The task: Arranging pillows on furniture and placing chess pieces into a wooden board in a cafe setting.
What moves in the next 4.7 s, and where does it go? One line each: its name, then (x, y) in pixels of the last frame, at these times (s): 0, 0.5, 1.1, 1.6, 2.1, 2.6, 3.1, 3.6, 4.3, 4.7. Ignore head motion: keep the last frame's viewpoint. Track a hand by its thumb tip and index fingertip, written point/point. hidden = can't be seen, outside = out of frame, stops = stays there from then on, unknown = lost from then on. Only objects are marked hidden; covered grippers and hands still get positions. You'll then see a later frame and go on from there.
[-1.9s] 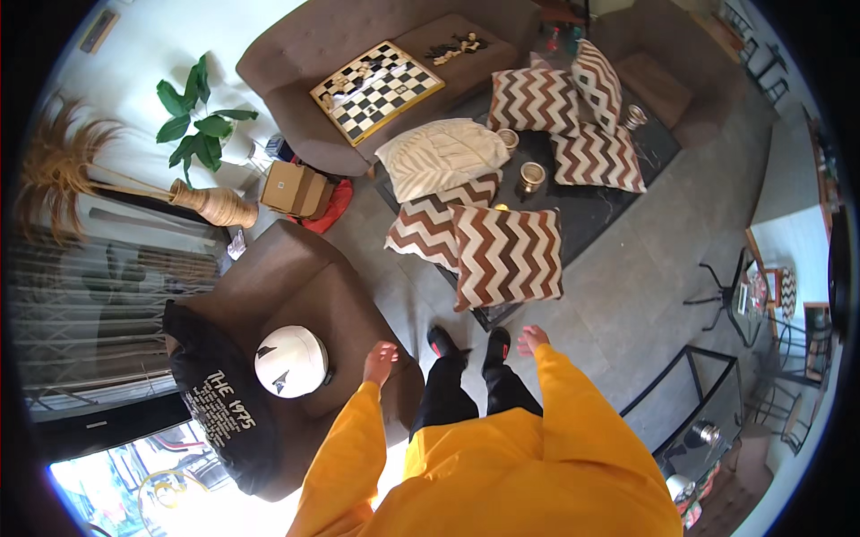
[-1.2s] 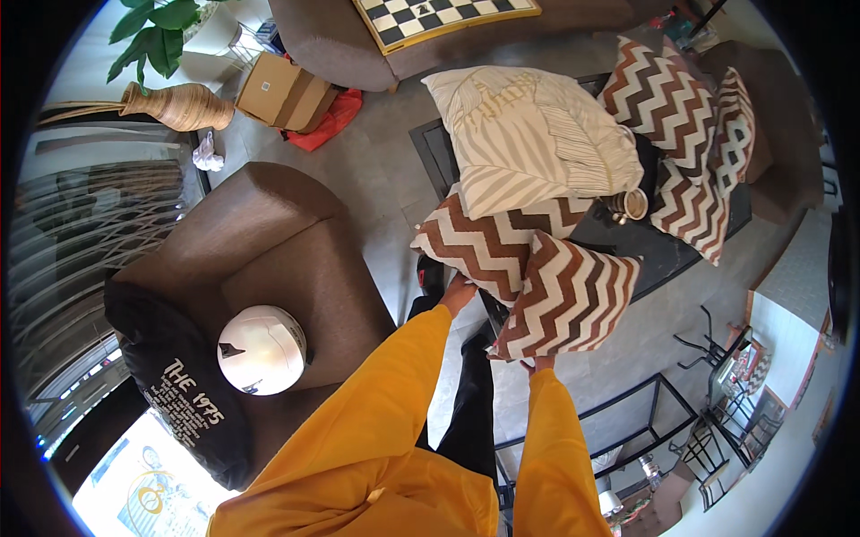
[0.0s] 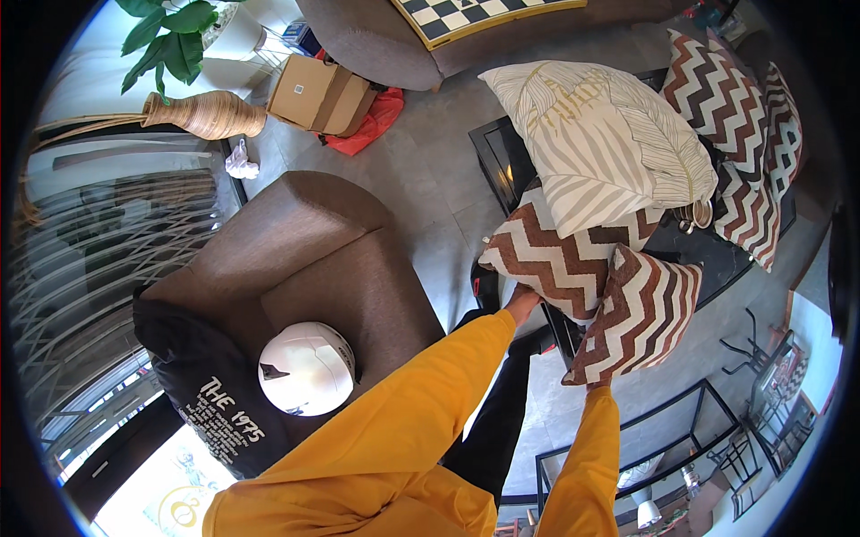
black marble-top coffee table: (658, 231) (657, 228) (649, 228) (647, 234) (648, 228) (654, 216) (656, 219) (654, 215) (648, 206) (637, 194)
left hand: (548, 294)/(555, 279) (547, 286)/(546, 269) (318, 217)/(317, 177) (301, 219)/(308, 175) (371, 203)/(372, 185) (499, 178)/(503, 190) (500, 179)/(500, 189) (501, 177)/(503, 189) (499, 181)/(503, 193) (480, 199)/(487, 203)

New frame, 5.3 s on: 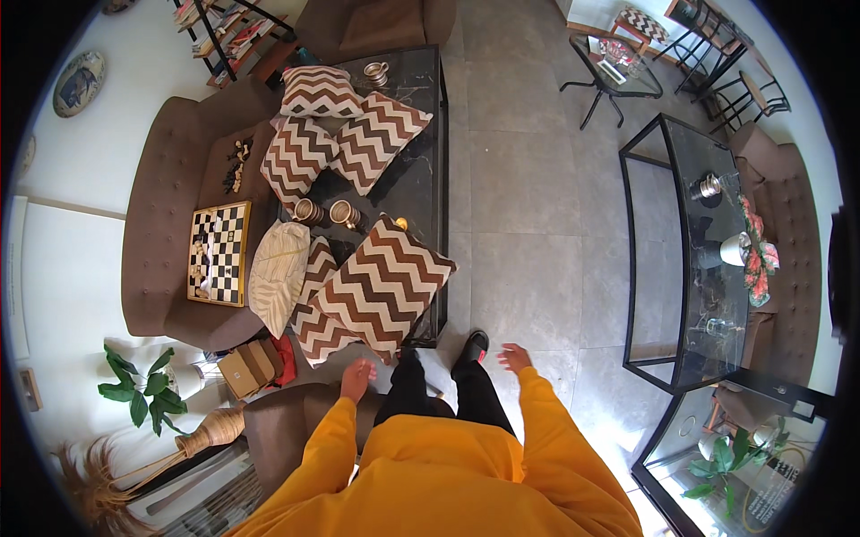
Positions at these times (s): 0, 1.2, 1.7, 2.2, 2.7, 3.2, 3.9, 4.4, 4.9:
brown armchair with loose seat cushion: (380, 23) (380, 23) (380, 23) (380, 23) (380, 23) outside outside outside outside
left hand: (367, 363)/(372, 366) (435, 193)/(439, 199) (446, 120)/(448, 124) (439, 81)/(442, 84) (444, 9)/(436, 19) outside/(446, 16) outside/(442, 17) (444, 0)/(445, 18) (459, 1)/(459, 3)
right hand: (503, 352)/(500, 345) (555, 180)/(550, 180) (530, 80)/(526, 83) (500, 43)/(499, 45) outside outside outside outside outside

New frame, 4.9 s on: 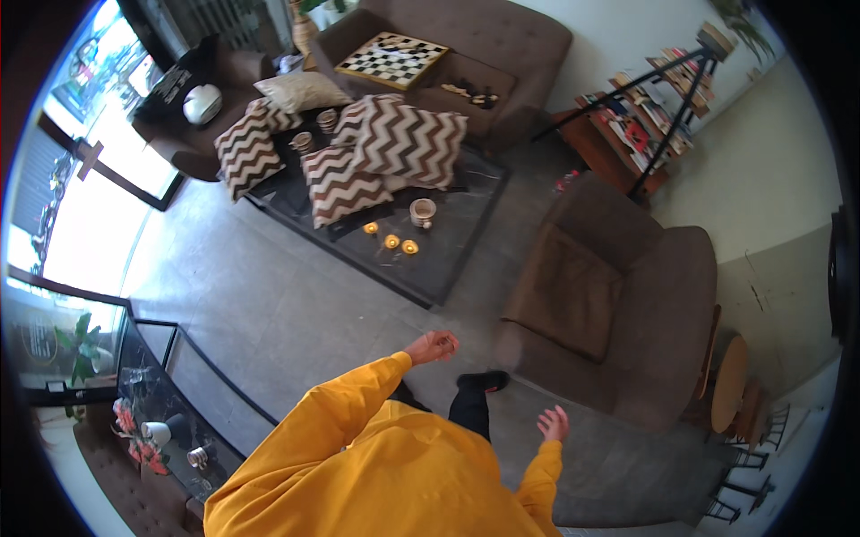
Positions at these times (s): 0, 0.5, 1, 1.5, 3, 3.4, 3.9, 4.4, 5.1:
black garment with white "The 1975" print: (175, 87) (175, 87) (175, 87) (175, 87) (175, 87) (180, 82) (178, 43) (176, 75) (172, 65)
left hand: (451, 348)/(455, 349) (262, 302)/(272, 300) (185, 231)/(193, 231) (152, 189)/(160, 190) (169, 117)/(170, 122) (164, 113)/(165, 119) (153, 66)/(153, 68) (162, 106)/(158, 116) (158, 98)/(154, 92)
right hand: (555, 412)/(560, 406) (411, 285)/(408, 279) (258, 197)/(258, 197) (208, 161)/(210, 162) (223, 87)/(225, 90) (219, 77)/(220, 80) (214, 67)/(213, 70) (204, 78)/(203, 82) (190, 86)/(192, 79)

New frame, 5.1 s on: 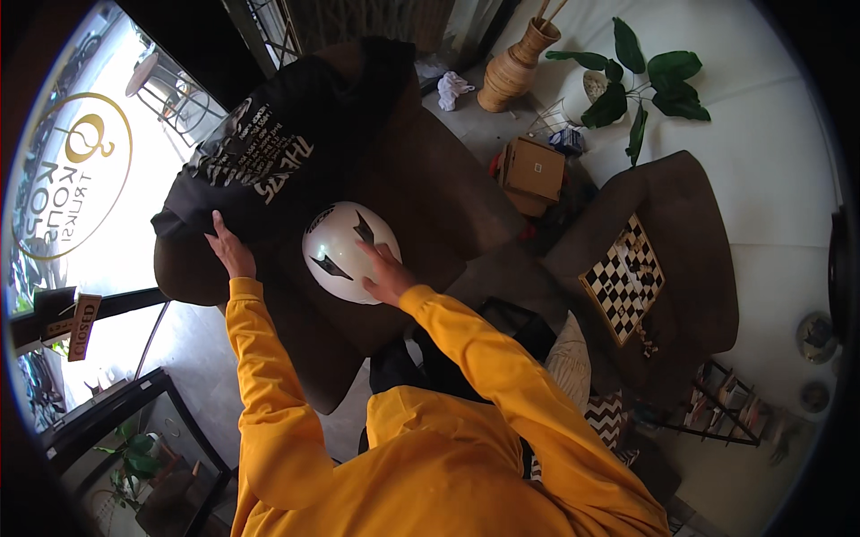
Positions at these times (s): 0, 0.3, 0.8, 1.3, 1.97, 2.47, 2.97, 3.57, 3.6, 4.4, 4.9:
black garment with white "The 1975" print: (275, 148) (263, 156) (440, 231) (678, 385) (630, 391) (556, 330) (547, 293) (560, 276) (568, 274) (606, 244) (644, 247)
left hand: (232, 230)/(213, 209) (235, 247)/(195, 215) (354, 278)/(187, 260) (619, 376)/(661, 347) (624, 376)/(633, 362) (550, 263)/(553, 251) (507, 254)/(492, 246) (478, 236)/(483, 227) (482, 230)/(487, 222) (571, 172)/(573, 164) (598, 141)/(616, 136)
right hand: (364, 281)/(362, 244) (293, 227)/(309, 165) (577, 196)/(598, 134) (705, 401)/(684, 382) (600, 379)/(590, 360) (521, 367)/(516, 352) (558, 322)/(539, 322) (599, 306)/(602, 300) (608, 303)/(612, 297) (668, 249)/(671, 246) (690, 268)/(694, 251)

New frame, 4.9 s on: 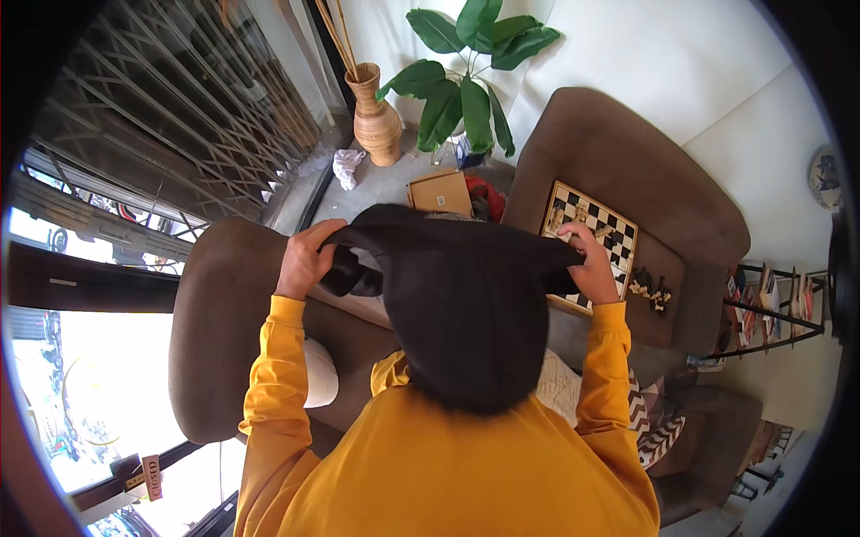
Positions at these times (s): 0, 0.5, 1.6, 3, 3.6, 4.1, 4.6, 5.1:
black garment with white "The 1975" print: (457, 295) (464, 247) (398, 205) (398, 305) (450, 240) (434, 189) (430, 193) (427, 198)
left hand: (328, 241)/(340, 222) (399, 227)/(406, 224) (381, 205)/(391, 191) (358, 300)/(367, 283) (426, 231)/(409, 224) (429, 194)/(419, 182) (436, 222)/(431, 208) (375, 252)/(384, 249)
right hand: (571, 261)/(563, 239) (526, 233)/(520, 222) (516, 178)/(503, 104) (428, 305)/(432, 293) (469, 232)/(468, 238) (453, 191)/(460, 186) (455, 218)/(447, 200) (429, 240)/(423, 230)

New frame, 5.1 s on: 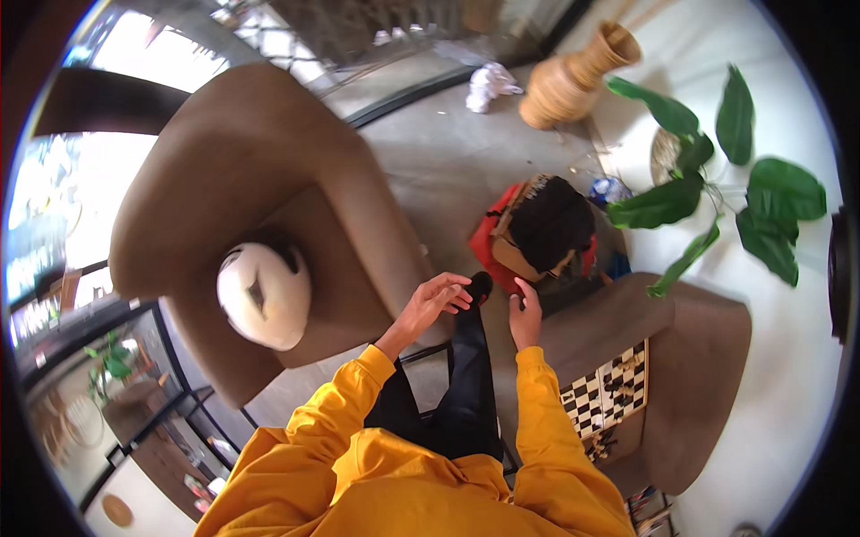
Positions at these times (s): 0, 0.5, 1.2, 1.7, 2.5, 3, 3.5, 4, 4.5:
white motorcycle helmet: (263, 293) (263, 293) (267, 315) (359, 424) (577, 259) (569, 245) (564, 246) (578, 244) (576, 241)
left hand: (457, 285)/(468, 283) (216, 312)/(216, 304) (232, 330)/(243, 317) (265, 426)/(278, 384) (565, 229)/(546, 214) (559, 229)/(543, 209) (556, 252)/(536, 224) (580, 249)/(558, 218) (580, 243)/(551, 211)
right hand: (515, 294)/(519, 277) (298, 291)/(305, 274) (285, 314)/(306, 288) (429, 505)/(462, 456) (621, 288)/(609, 278) (610, 267)/(599, 261) (603, 274)/(600, 267) (619, 268)/(607, 262) (617, 260)/(618, 257)

